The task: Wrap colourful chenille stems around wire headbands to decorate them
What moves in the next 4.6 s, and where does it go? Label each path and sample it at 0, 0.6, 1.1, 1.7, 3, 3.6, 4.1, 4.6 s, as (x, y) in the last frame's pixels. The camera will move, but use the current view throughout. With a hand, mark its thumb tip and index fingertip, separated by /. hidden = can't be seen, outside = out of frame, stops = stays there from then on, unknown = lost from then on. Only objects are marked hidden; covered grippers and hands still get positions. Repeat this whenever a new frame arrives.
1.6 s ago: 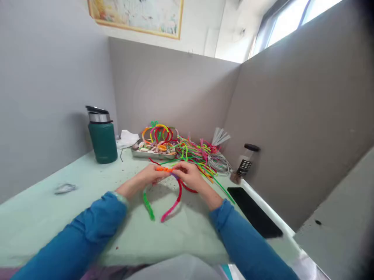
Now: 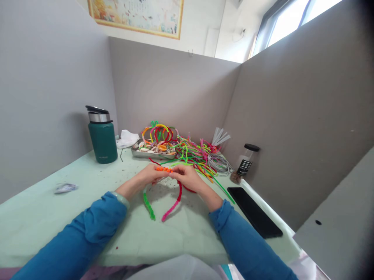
left hand: (173, 173)/(161, 178) (172, 173)/(162, 178) (172, 174)/(165, 178) (173, 172)/(166, 177) (172, 170)/(171, 178) (173, 177)/(172, 179) (174, 179)/(170, 181) (174, 179)/(170, 183)

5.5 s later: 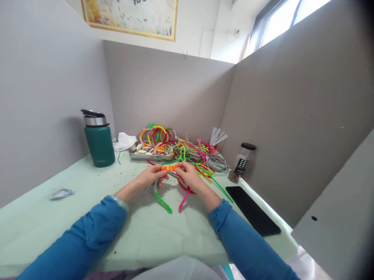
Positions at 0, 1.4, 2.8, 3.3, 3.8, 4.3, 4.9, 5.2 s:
left hand: (169, 171)/(168, 177) (172, 170)/(167, 175) (173, 172)/(167, 177) (173, 172)/(167, 176) (174, 173)/(168, 176) (173, 172)/(169, 174) (170, 172)/(169, 173) (173, 173)/(172, 170)

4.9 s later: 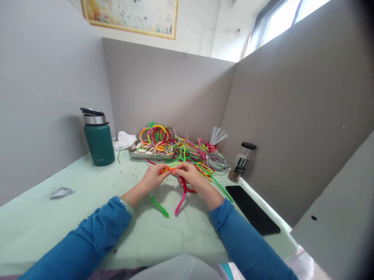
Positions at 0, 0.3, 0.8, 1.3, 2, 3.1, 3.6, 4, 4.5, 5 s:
left hand: (171, 172)/(170, 173) (173, 172)/(172, 169) (175, 173)/(171, 172) (176, 172)/(173, 175) (175, 176)/(172, 180) (175, 177)/(170, 176) (174, 176)/(172, 176) (173, 173)/(170, 175) (173, 173)/(171, 173) (171, 173)/(167, 172)

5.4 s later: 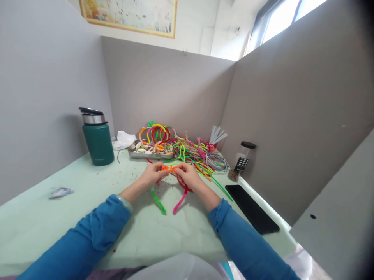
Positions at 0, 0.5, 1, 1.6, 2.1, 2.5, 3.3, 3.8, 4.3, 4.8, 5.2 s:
left hand: (171, 171)/(167, 172) (171, 170)/(167, 172) (172, 168)/(169, 170) (171, 169)/(168, 169) (170, 167)/(167, 167) (168, 167)/(166, 170) (172, 170)/(169, 171) (171, 175)/(171, 174) (174, 177)/(171, 175) (170, 176)/(173, 178) (171, 175)/(171, 180)

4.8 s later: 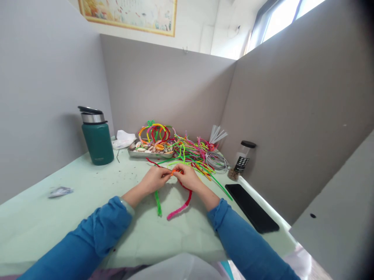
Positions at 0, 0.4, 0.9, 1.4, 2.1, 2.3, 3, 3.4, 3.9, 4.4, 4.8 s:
left hand: (171, 176)/(174, 179) (172, 176)/(172, 181) (176, 173)/(171, 176) (175, 173)/(172, 175) (174, 174)/(171, 175) (174, 174)/(172, 175) (176, 175)/(172, 175) (174, 176)/(171, 175) (174, 175)/(171, 175) (175, 173)/(170, 174) (172, 168)/(167, 169)

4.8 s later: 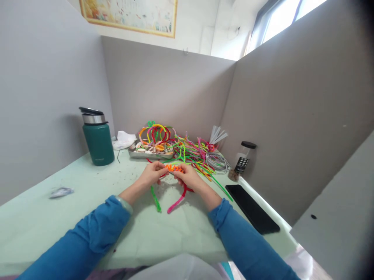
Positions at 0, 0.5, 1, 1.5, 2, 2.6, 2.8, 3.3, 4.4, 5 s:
headband wrapped in green, orange and pink chenille stems: (173, 168) (168, 162) stops
left hand: (171, 168)/(166, 169) (165, 162)/(163, 166) (167, 161)/(163, 165) (166, 162)/(163, 165) (167, 162)/(164, 166) (167, 162)/(163, 166) (167, 162)/(163, 166) (167, 161)/(162, 167) (165, 163)/(163, 162) (165, 163)/(162, 163)
right hand: (173, 173)/(174, 172) (174, 168)/(173, 170) (176, 164)/(176, 166) (177, 163)/(177, 163) (178, 163)/(178, 164) (178, 164)/(178, 163) (178, 163)/(178, 164) stops

